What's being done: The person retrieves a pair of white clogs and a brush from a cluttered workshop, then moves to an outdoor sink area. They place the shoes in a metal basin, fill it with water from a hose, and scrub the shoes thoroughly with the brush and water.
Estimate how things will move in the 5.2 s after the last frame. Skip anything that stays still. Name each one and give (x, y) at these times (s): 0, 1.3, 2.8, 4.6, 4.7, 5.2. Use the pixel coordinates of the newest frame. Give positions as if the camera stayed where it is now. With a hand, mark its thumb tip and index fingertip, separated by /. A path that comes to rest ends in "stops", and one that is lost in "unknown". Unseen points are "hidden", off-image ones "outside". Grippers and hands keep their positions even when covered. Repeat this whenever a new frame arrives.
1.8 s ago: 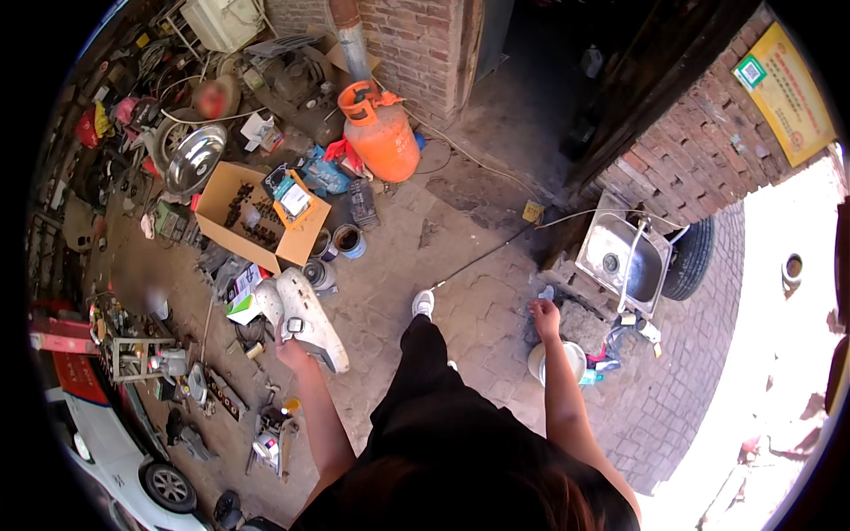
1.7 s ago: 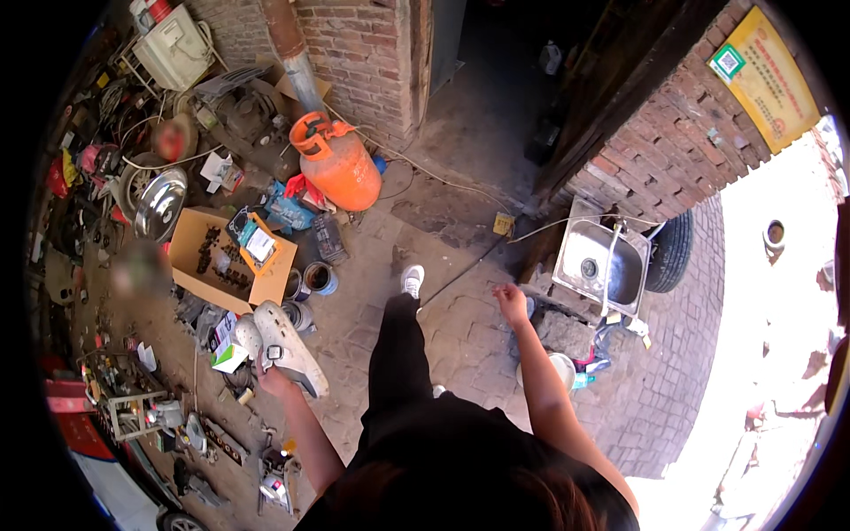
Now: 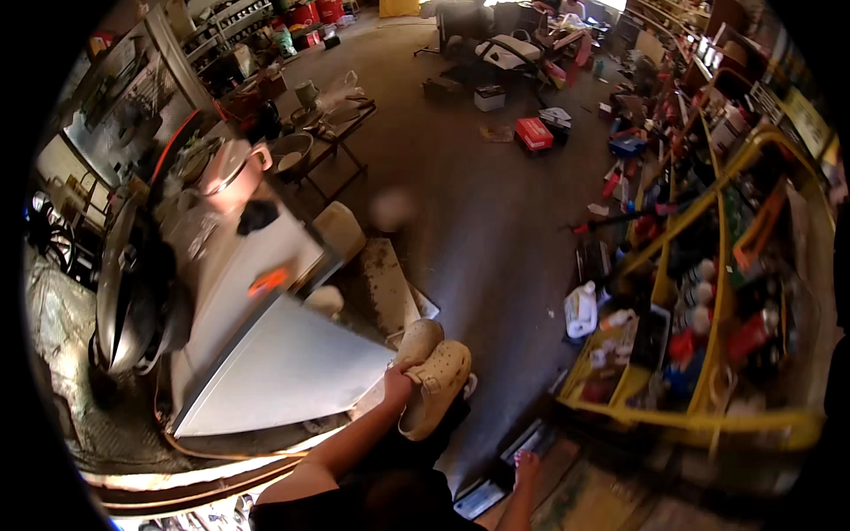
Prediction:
pair of white clogs: (432, 376) (467, 304) (473, 304) (402, 78) (398, 85) (476, 118)
wooden scrub brush: hidden (601, 383) (570, 370) (487, 51) (465, 50) (425, 60)
small clear plastic soap box: hidden (595, 369) (559, 363) (484, 68) (467, 67) (433, 76)
left hand: (420, 368)/(427, 359) (467, 306)/(460, 300) (465, 307)/(466, 299) (395, 83)/(396, 82) (397, 89)/(395, 89) (485, 117)/(479, 121)
right hand: (527, 448)/(523, 449) (584, 385)/(577, 398) (568, 366)/(571, 371) (488, 57)/(490, 58) (471, 54)/(473, 55) (434, 61)/(432, 61)

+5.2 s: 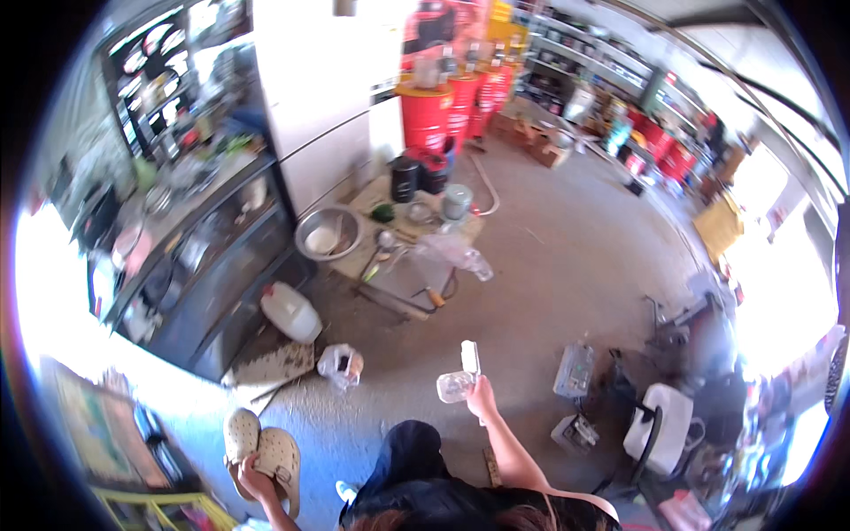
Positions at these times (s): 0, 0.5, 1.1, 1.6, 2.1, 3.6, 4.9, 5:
pair of white clogs: (262, 455) (221, 530) (143, 480) (94, 420) (76, 356) (68, 308) (59, 274) (56, 275)
wooden scrub brush: (471, 369) (293, 411) (164, 404) (115, 353) (113, 313) (101, 246) (80, 230) (79, 229)
small clear plastic soap box: (454, 386) (303, 429) (178, 422) (125, 369) (120, 327) (103, 257) (81, 239) (80, 237)
left hand: (253, 464)/(255, 457) outside (146, 493)/(143, 486) (95, 428)/(94, 422) (75, 363)/(75, 358) (66, 311)/(66, 308) (57, 277)/(57, 276) (55, 276)/(55, 276)
right hand: (469, 384)/(475, 380) (302, 429)/(308, 422) (171, 414)/(175, 410) (118, 361)/(120, 360) (113, 322)/(115, 320) (99, 250)/(103, 248) (79, 233)/(81, 233) (78, 232)/(79, 231)

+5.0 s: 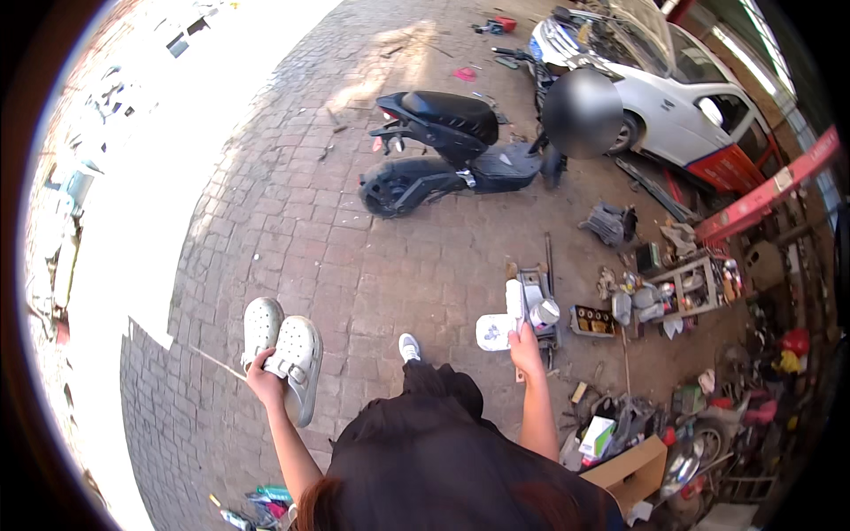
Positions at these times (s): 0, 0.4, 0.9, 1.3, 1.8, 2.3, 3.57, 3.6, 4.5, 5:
pair of white clogs: (282, 350) (245, 344) (195, 220) (201, 151) (225, 95) (287, 27) outside outside outside outside
wooden scrub brush: (517, 313) (418, 202) (365, 132) (354, 90) (360, 54) (382, 32) (430, 2) (431, 0) outside outside
small clear plastic soap box: (495, 332) (413, 224) (360, 146) (344, 102) (349, 62) (372, 37) (423, 4) (424, 3) outside outside
left hand: (274, 364)/(271, 353) (240, 351)/(235, 344) (193, 225)/(191, 220) (195, 154)/(195, 150) (219, 96)/(220, 95) (280, 28)/(283, 26) outside outside outside outside
right hand: (511, 332)/(516, 328) (424, 219)/(422, 215) (365, 144)/(363, 143) (349, 98)/(350, 100) (355, 59)/(357, 60) (375, 34)/(378, 37) (425, 3)/(429, 3) (426, 1)/(430, 2) outside outside

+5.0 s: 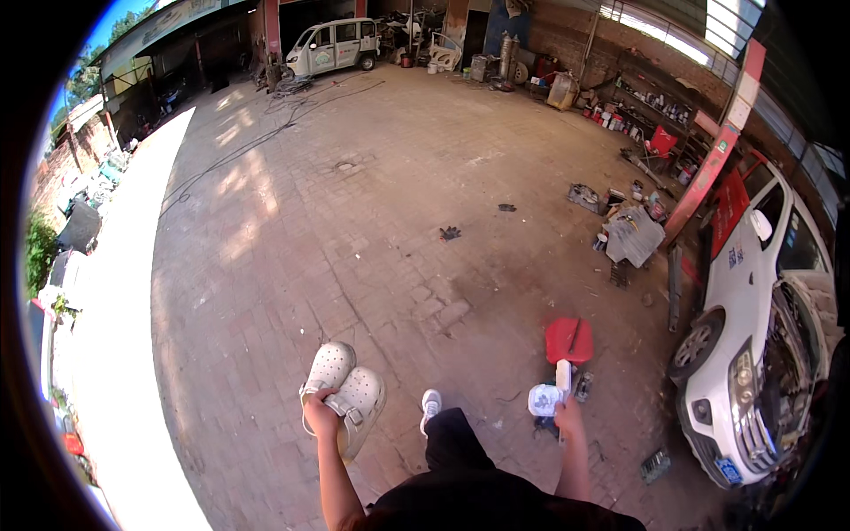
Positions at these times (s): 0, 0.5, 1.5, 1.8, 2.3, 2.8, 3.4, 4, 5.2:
pair of white clogs: (344, 390) (303, 331) (302, 225) (296, 220) (287, 260) (314, 320) (369, 343) (416, 371) (465, 524)
wooden scrub brush: (563, 386) (487, 255) (326, 186) (303, 192) (310, 186) (318, 176) (269, 217) (226, 308) outside
small clear plastic soap box: (545, 400) (476, 272) (330, 198) (310, 201) (315, 196) (322, 185) (280, 223) (241, 309) outside
left hand: (333, 400)/(333, 391) (286, 335)/(281, 322) (299, 228)/(297, 228) (294, 223)/(285, 223) (279, 258)/(270, 257) (303, 315)/(301, 321) (364, 351)/(368, 357) (425, 379)/(428, 384) (478, 526)/(482, 525)
right hand: (556, 403)/(561, 396) (486, 269)/(487, 265) (334, 190)/(336, 189) (311, 194)/(313, 195) (318, 188)/(319, 189) (325, 179)/(324, 181) (283, 214)/(276, 220) (241, 300)/(239, 307) outside

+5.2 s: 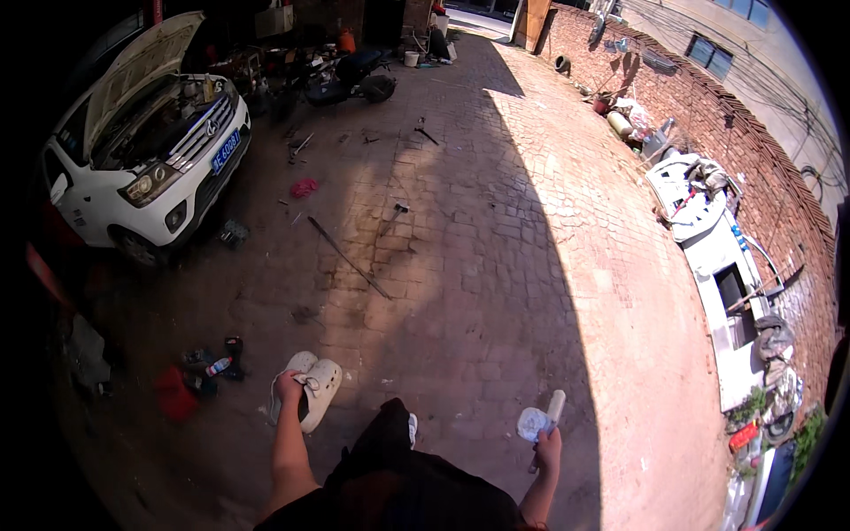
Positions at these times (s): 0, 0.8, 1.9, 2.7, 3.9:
pair of white clogs: (309, 388) (352, 262) (393, 115) (415, 59) (382, 36)
wooden scrub brush: (551, 417) (521, 197) (492, 98) (475, 68) (419, 35)
small clear plastic soap box: (534, 425) (512, 207) (486, 103) (471, 71) (419, 37)
left hand: (302, 377)/(300, 374) (344, 255)/(342, 254) (388, 113)/(387, 112) (414, 59)/(415, 58) (381, 36)/(380, 36)
right hand: (541, 431)/(542, 428) (521, 207)/(520, 207) (490, 102)/(491, 103) (473, 70)/(474, 72) (420, 36)/(420, 37)

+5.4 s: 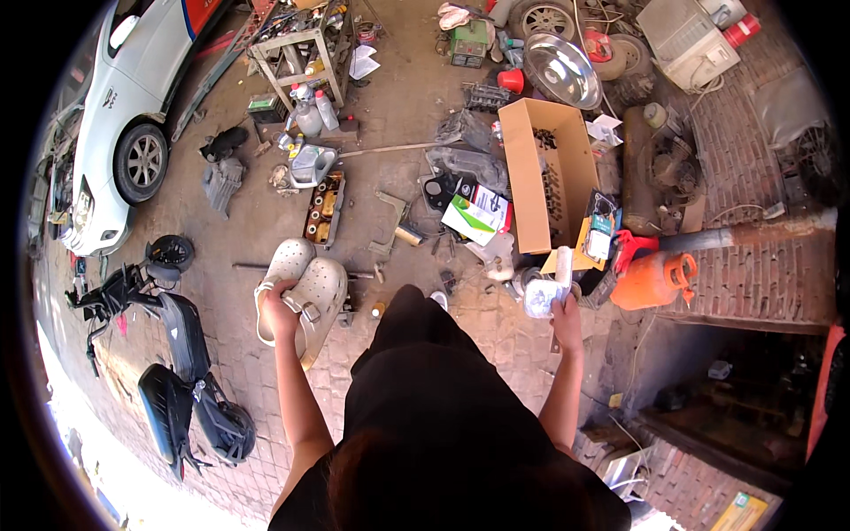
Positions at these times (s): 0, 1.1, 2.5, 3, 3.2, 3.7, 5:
pair of white clogs: (304, 293) (419, 15) (547, 61) (545, 73) (541, 58) (523, 9) (489, 262)
wooden scrub brush: (562, 281) (527, 62) (515, 50) (503, 47) (497, 42) (435, 48) (249, 250)
small clear plastic soap box: (543, 299) (509, 66) (499, 39) (488, 35) (484, 31) (429, 35) (267, 229)
large metal basin: (562, 72) (562, 72) (563, 66) (550, 74) (530, 50) (510, 5) (488, 235)
left hand: (302, 297)/(294, 283) (410, 20)/(418, 19) (537, 53)/(542, 45) (516, 49)/(515, 51) (495, 20)/(493, 17) outside (494, 148)/(495, 149)
right hand: (553, 301)/(553, 299) (517, 66)/(518, 70) (503, 39)/(501, 41) (491, 35)/(489, 37) (486, 31)/(483, 32) (426, 35)/(426, 41) (256, 227)/(253, 232)

